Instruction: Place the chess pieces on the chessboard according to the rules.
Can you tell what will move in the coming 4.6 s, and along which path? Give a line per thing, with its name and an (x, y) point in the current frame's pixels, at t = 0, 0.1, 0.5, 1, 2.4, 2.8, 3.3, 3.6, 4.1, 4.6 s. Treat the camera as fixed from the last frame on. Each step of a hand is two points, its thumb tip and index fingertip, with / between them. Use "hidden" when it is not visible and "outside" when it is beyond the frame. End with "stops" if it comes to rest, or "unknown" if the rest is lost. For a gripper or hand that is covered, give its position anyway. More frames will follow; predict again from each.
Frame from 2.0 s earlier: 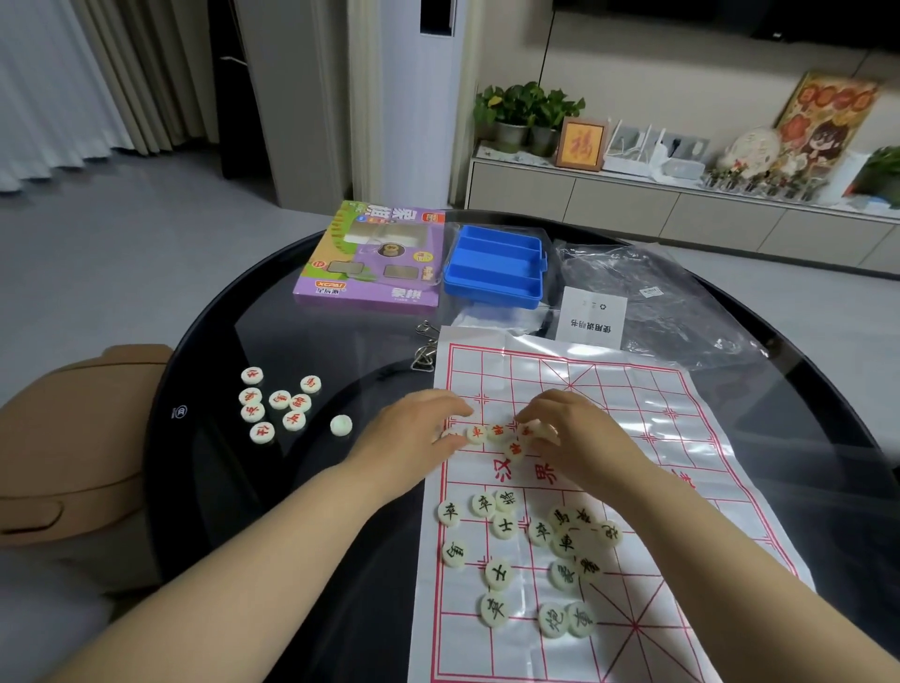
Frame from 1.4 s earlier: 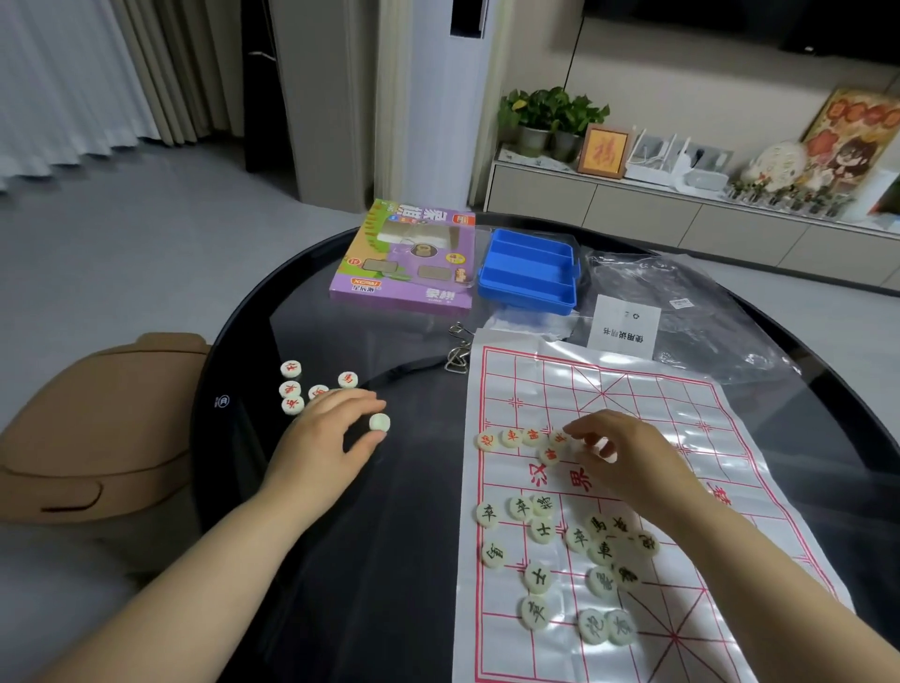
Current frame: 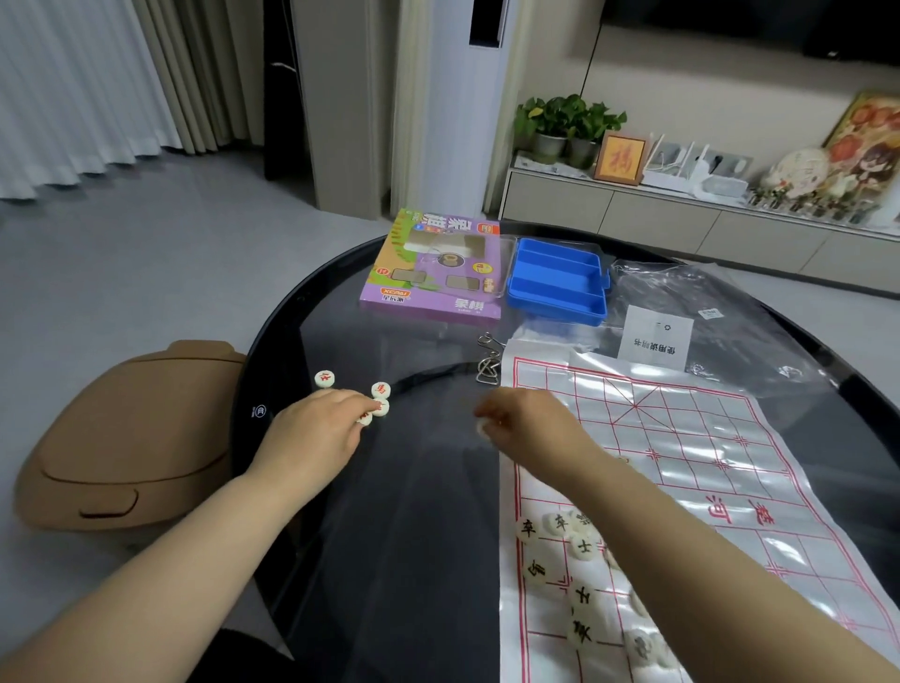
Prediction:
round red-character chess piece: (484, 427) (532, 424) (679, 477) hidden (673, 477) (673, 477) (673, 477) (673, 477) hidden hidden
round red-character chess piece: (364, 418) (374, 420) (434, 440) (495, 435) hidden hidden hidden hidden hidden hidden
round red-character chess piece: (380, 407) (380, 407) (380, 407) (380, 407) (380, 407) (390, 400) (435, 417) (461, 443) (621, 433) hidden
round red-character chess piece: (327, 414) (327, 414) (327, 414) (327, 414) (327, 414) (329, 411) (338, 411) (352, 409) (516, 439) (667, 488)
round red-character chess piece: (328, 432) (328, 432) (328, 432) (328, 432) (328, 432) (324, 421) (326, 416) (335, 416) (493, 444) hidden
left hand: (343, 452)/(369, 424) (339, 455)/(371, 427) (441, 423)/(454, 406) (509, 424)/(510, 407) (335, 422)/(316, 396) (339, 413)/(314, 392) (338, 403)/(334, 388) (351, 403)/(347, 406) (530, 422)/(532, 404) (687, 475)/(671, 458)
right hand: (481, 410)/(467, 400) (526, 412)/(516, 402) (678, 472)/(666, 466) (610, 449)/(598, 430) (384, 402)/(403, 381) (382, 394)/(393, 390) (423, 408)/(428, 400) (452, 429)/(450, 411) (608, 427)/(600, 409) (677, 480)/(657, 441)

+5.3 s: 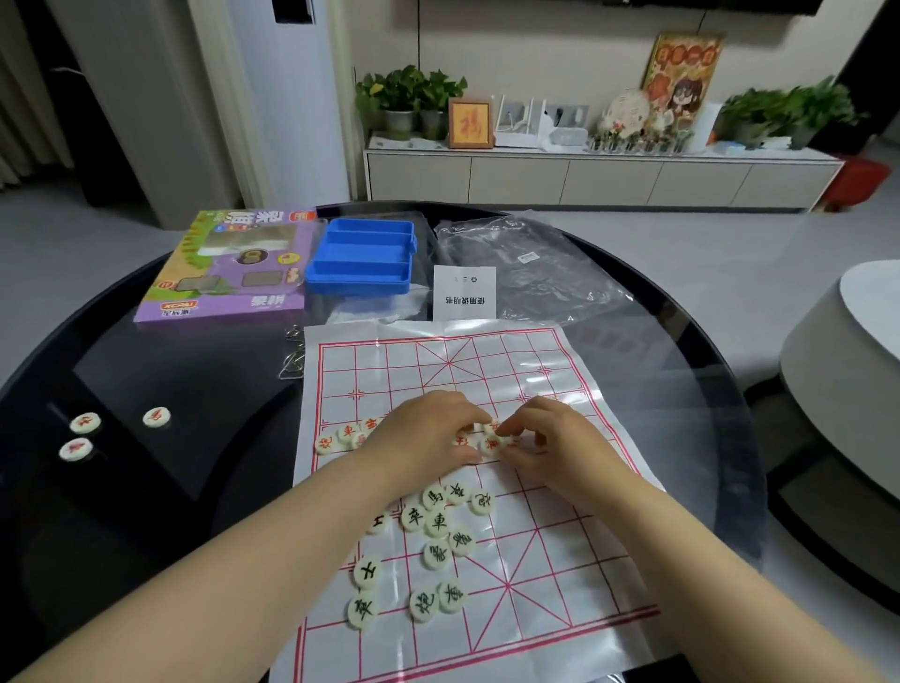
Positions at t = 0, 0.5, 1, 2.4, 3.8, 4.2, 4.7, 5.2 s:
round red-character chess piece: (156, 417) (156, 417) (156, 417) (492, 415) hidden hidden hidden hidden
round red-character chess piece: (84, 423) (84, 423) (84, 423) (383, 406) hidden hidden hidden hidden
round red-character chess piece: (76, 449) (76, 449) (76, 449) (355, 418) hidden hidden hidden hidden
left hand: (492, 443)/(500, 403) (357, 419)/(377, 398) (103, 444)/(81, 405) (384, 403)/(399, 377) (328, 505)/(335, 461) (369, 582)/(310, 461) (318, 594)/(256, 460) (311, 601)/(254, 462)
right hand: (491, 437)/(486, 419) (460, 420)/(449, 404) (165, 425)/(156, 402) (472, 412)/(456, 394) (510, 431)/(505, 420) (430, 483)/(414, 473) (272, 546)/(269, 503) (299, 524)/(292, 480)

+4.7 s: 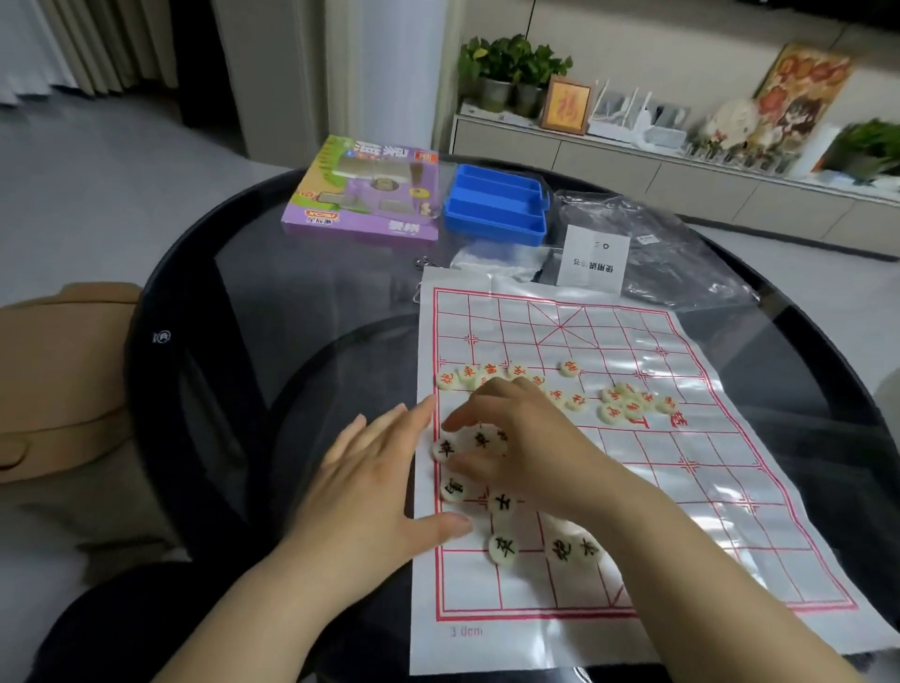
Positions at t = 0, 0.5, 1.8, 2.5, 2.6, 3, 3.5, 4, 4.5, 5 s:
black soldier chess piece: (482, 439) hidden (486, 454) (487, 450) (493, 446) (529, 456) stops
black general chess piece: hidden hidden (512, 444) (531, 489) (534, 496) stops
black soldier chess piece: (589, 450) (589, 450) (589, 450) (589, 450) (589, 450) (589, 450) (589, 450) (587, 463) (600, 461) (610, 468)
left hand: (476, 498)/(429, 362) (471, 502)/(430, 363) (470, 507)/(430, 372) (470, 509)/(431, 373) (470, 509)/(431, 373) (470, 512)/(433, 373) (457, 510)/(433, 378) (455, 515)/(431, 385) (448, 511)/(429, 384) (447, 516)/(434, 387)
right hand: (434, 445)/(426, 408) (459, 431)/(450, 391) (510, 432)/(488, 420) (468, 445)/(460, 422) (479, 441)/(464, 425) (519, 456)/(498, 431) (615, 481)/(608, 475) (576, 468)/(573, 432) (607, 457)/(583, 410) (612, 464)/(590, 415)

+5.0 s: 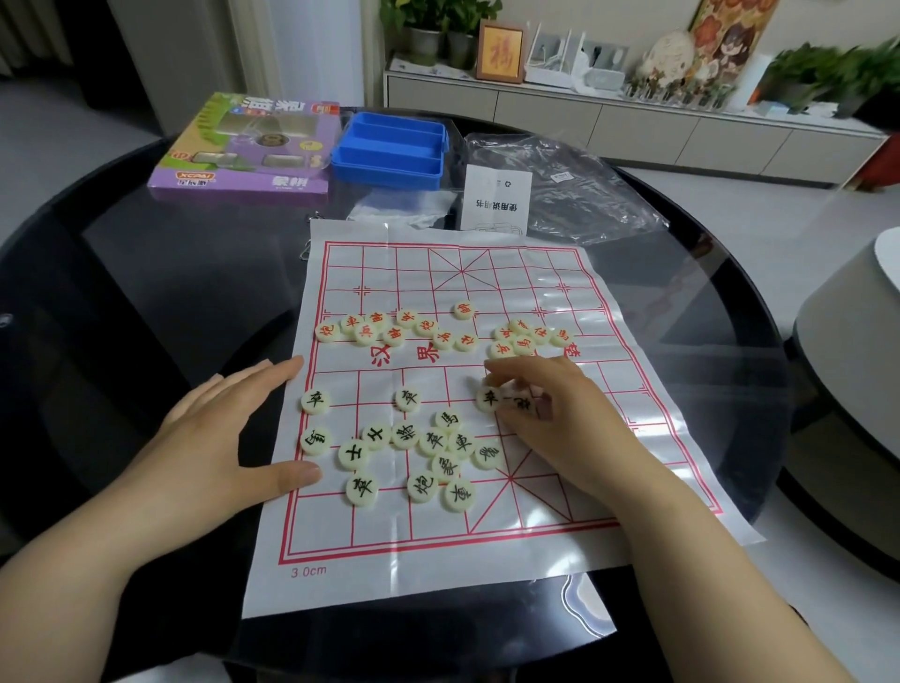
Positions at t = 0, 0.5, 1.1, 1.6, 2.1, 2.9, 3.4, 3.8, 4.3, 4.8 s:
black cannon chess piece: (520, 403) (523, 405) (569, 419) (652, 392) (639, 425) hidden hidden (629, 426) stops
black horse chess piece: (447, 420) (447, 420) (431, 406) (472, 402) (532, 401) (583, 413) (649, 430) (666, 509) (661, 506) (656, 504)
left hand: (323, 466)/(304, 338) (451, 393)/(436, 360) (429, 392)/(439, 380) (479, 385)/(489, 381) (545, 373)/(542, 378) (563, 368)/(580, 352) (476, 499)/(445, 457) (468, 598)/(467, 424) (450, 559)/(453, 398) (393, 460)/(376, 414)
right hand: (495, 395)/(471, 349) (505, 404)/(510, 366) (563, 410)/(534, 371) (628, 388)/(627, 378) (623, 421)/(613, 399) (591, 395)/(557, 364) (632, 427)/(627, 403) (636, 510)/(634, 486) (637, 493)/(651, 442) (452, 426)/(465, 389)

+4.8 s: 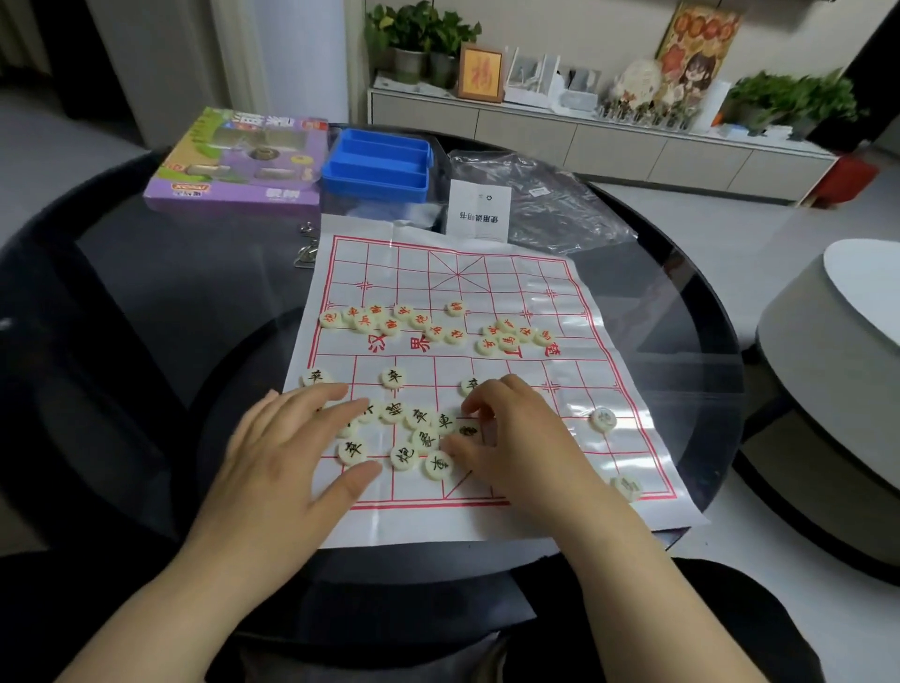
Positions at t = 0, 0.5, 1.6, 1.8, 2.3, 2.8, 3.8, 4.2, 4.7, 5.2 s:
black elephant chess piece: (468, 432) (582, 475) (586, 484) stops
black chariot chess piece: (443, 421) (443, 421) (449, 422) (588, 408) (667, 482) (664, 482) stops
black cannon chess piece: (404, 455) (404, 455) (404, 455) (404, 455) (404, 455) (404, 455) (404, 455) (408, 455) (489, 385) (442, 403)
black soldier chess piece: (419, 417) (419, 417) (419, 417) (419, 417) (419, 417) (419, 417) (419, 417) (419, 417) (415, 411) (352, 451)
left hand: (389, 444)/(370, 408) (387, 449)/(368, 413) (359, 477)/(353, 445) (430, 477)/(432, 476) (520, 530)/(506, 530) (490, 507)/(477, 495) (372, 456)/(359, 432) (362, 464)/(344, 442) (442, 392)/(460, 342) (368, 458)/(381, 463)
right hand: (440, 418)/(452, 385) (555, 474)/(558, 457) (437, 409)/(425, 378) (565, 421)/(565, 401) (655, 492)/(635, 466) (614, 450)/(627, 441) (389, 472)/(373, 434) (390, 459)/(402, 451) (473, 390)/(474, 369) (426, 397)/(420, 370)

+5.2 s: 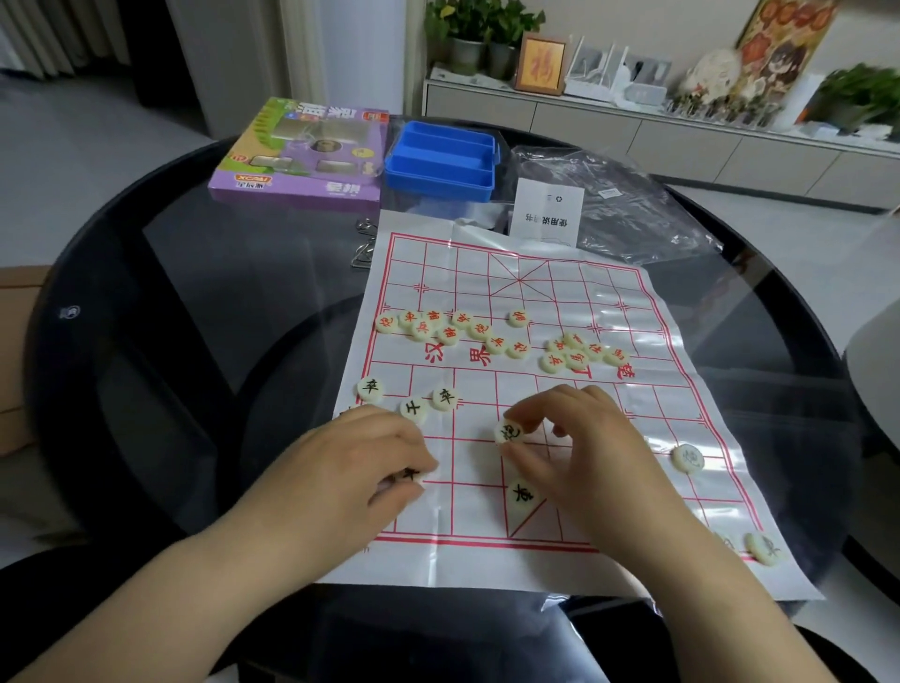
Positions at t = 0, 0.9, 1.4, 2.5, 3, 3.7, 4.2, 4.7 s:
black advisor chess piece: (413, 408) (413, 408) (414, 399) (628, 541) (625, 541) stops
black cannon chess piece: (509, 431) (398, 439) stops
black chariot chess piece: (522, 493) (522, 493) (522, 493) (522, 493) (524, 498) (336, 549) (325, 545) (325, 545)
black soldier chess piece: (408, 476) (386, 483) stops
left hand: (429, 491)/(438, 492) (366, 485)/(377, 463) (353, 477)/(372, 455) (448, 540)/(467, 512) (427, 515)/(447, 467) (309, 460)/(313, 430) (350, 503)/(332, 484) (353, 507)/(331, 508)
right hand: (493, 424)/(487, 392) (393, 416)/(406, 382) (383, 389)/(385, 359) (624, 551)/(591, 507) (494, 505)/(536, 496) (325, 556)/(326, 532) (390, 492)/(403, 469) (374, 490)/(379, 476)

